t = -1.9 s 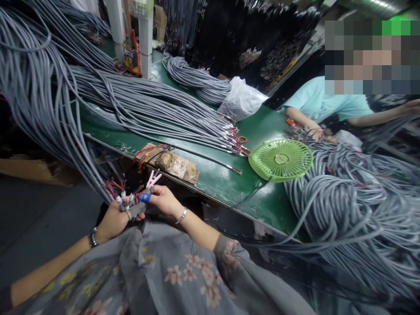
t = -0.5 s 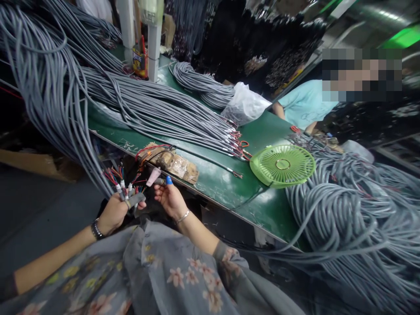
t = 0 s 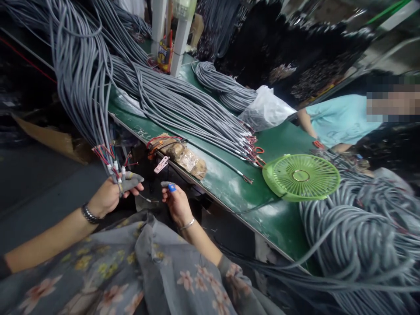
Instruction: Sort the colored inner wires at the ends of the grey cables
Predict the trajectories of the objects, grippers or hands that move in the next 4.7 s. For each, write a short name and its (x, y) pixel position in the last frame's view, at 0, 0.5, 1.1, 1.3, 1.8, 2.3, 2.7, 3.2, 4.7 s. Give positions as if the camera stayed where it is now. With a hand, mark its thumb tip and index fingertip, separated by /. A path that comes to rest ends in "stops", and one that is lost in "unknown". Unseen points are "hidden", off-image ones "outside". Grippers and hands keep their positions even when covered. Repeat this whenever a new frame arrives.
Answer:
bunch of grey cables with colored wire ends: (115, 173) (123, 182) (99, 196) (65, 188) (119, 177) (125, 174) (130, 180) (130, 182) (128, 171)
left hand: (142, 183)/(141, 183) (144, 196)/(143, 189) (132, 199)/(137, 194) (100, 187)/(101, 199) (147, 186)/(151, 186) (152, 180)/(148, 188) (148, 191)/(145, 197) (152, 194)/(141, 201) (154, 185)/(142, 194)
right hand: (166, 183)/(162, 185) (135, 196)/(135, 185) (149, 187)/(146, 196) (150, 189)/(148, 196) (145, 188)/(144, 191) (145, 186)/(152, 185) (143, 184)/(152, 185) (140, 180)/(149, 186) (146, 176)/(151, 181)

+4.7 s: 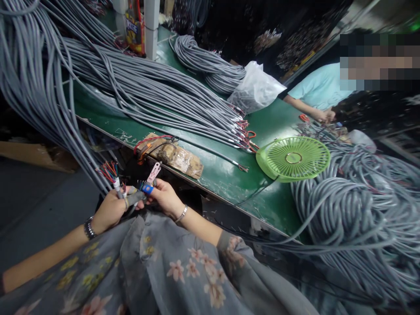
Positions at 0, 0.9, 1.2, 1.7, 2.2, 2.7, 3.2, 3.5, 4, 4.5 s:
bunch of grey cables with colored wire ends: (117, 186) (113, 186) (110, 187) (113, 187) (111, 186) (113, 178) (122, 172) (124, 173) (121, 177) (118, 176)
left hand: (150, 196)/(139, 208) (146, 193)/(136, 204) (141, 193)/(136, 201) (144, 194)/(137, 205) (142, 191)/(138, 199) (148, 196)/(137, 205) (152, 192)/(139, 199) (151, 193)/(138, 199) (151, 196)/(137, 205) (149, 195)/(137, 206)
right hand: (139, 188)/(146, 189) (140, 189)/(147, 191) (138, 195)/(148, 195) (137, 191)/(142, 188) (142, 187)/(150, 191) (156, 162)/(147, 176) (161, 165)/(153, 178) (158, 159)/(146, 170) (162, 157)/(147, 170) (157, 162)/(149, 172)

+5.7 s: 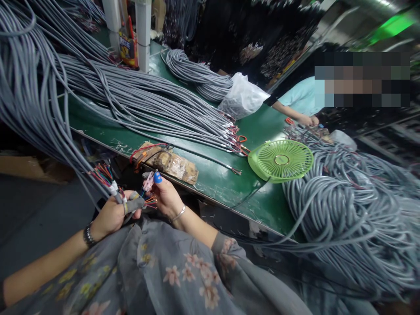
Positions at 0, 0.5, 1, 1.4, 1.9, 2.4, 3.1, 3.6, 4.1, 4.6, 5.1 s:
bunch of grey cables with colored wire ends: (114, 189) (111, 189) (121, 185) (120, 182) (117, 185) (103, 194) (110, 190) (114, 201) (116, 208) (114, 204) (112, 204)
left hand: (148, 199)/(137, 215) (143, 206)/(131, 220) (143, 206)/(135, 214) (144, 203)/(134, 211) (142, 206)/(133, 216) (138, 203)/(131, 218) (143, 202)/(135, 215) (137, 213)/(135, 223) (143, 213)/(135, 225) stops
right hand: (152, 171)/(145, 181) (150, 171)/(145, 181) (150, 173)/(146, 178) (150, 172)/(148, 178) (153, 169)/(147, 179) (157, 173)/(151, 183) (155, 169)/(144, 181) (134, 206)/(140, 199) (140, 195)/(147, 195) (136, 205)/(142, 201) (143, 189)/(148, 191)

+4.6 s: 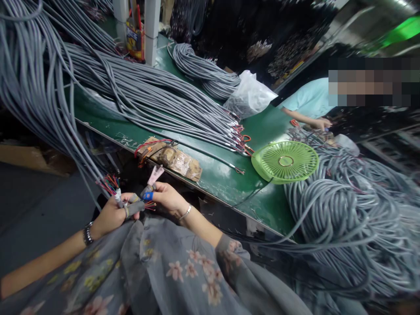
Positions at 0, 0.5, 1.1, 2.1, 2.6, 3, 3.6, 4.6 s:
bunch of grey cables with colored wire ends: (118, 197) (116, 196) (118, 182) (121, 184) (118, 180) (123, 175) (116, 189) (127, 195)
left hand: (146, 205)/(137, 216) (147, 205)/(136, 217) (147, 200)/(137, 209) (147, 204)/(136, 212) (148, 200)/(136, 210) (151, 193)/(142, 201) (149, 202)/(139, 213) (142, 206)/(141, 212)
right hand: (140, 199)/(145, 195) (146, 183)/(151, 185) (155, 170)/(151, 178) (140, 198)/(143, 194) (160, 162)/(152, 175) (158, 161)/(146, 172) (161, 164)/(149, 181) (145, 193)/(148, 194)

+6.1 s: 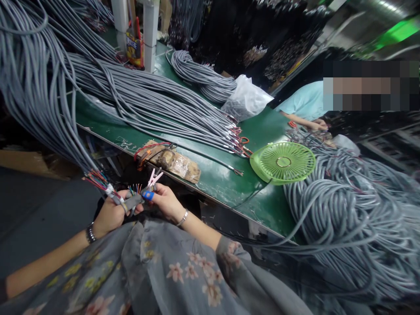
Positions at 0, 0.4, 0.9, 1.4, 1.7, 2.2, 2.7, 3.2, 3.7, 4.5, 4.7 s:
bunch of grey cables with colored wire ends: (110, 191) (108, 192) (105, 192) (117, 180) (121, 180) (118, 181) (115, 182) (118, 182) (112, 189) (114, 186) (106, 191)
right hand: (140, 195)/(147, 194) (139, 193)/(147, 195) (154, 180)/(158, 186) (158, 170)/(147, 179) (157, 168)/(148, 177) (157, 168)/(148, 176) (158, 165)/(147, 176) stops

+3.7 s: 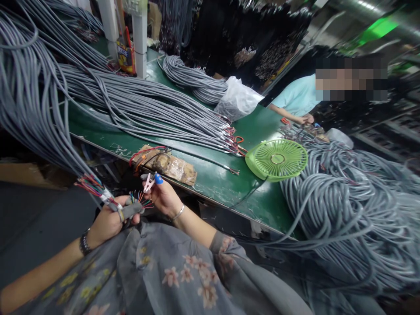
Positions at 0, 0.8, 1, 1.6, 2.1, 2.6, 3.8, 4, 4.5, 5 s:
bunch of grey cables with colored wire ends: (108, 197) (109, 194) (102, 199) (105, 195) (107, 198) (126, 207) (102, 199) (113, 202) (101, 196) (107, 190)
left hand: (146, 206)/(138, 219) (145, 202)/(139, 214) (140, 203)/(137, 212) (142, 199)/(139, 207) (141, 203)/(139, 213) (142, 215)/(142, 222) (138, 202)/(129, 214) (142, 210)/(131, 219) (137, 203)/(132, 208) (143, 203)/(137, 213)
right hand: (153, 170)/(143, 181) (153, 166)/(143, 179) (152, 168)/(144, 179) (152, 175)/(147, 180) (152, 175)/(143, 187) (136, 208)/(143, 203) (132, 200)/(138, 200) (130, 201)/(137, 201) (136, 198)/(140, 199) (153, 177)/(146, 186)

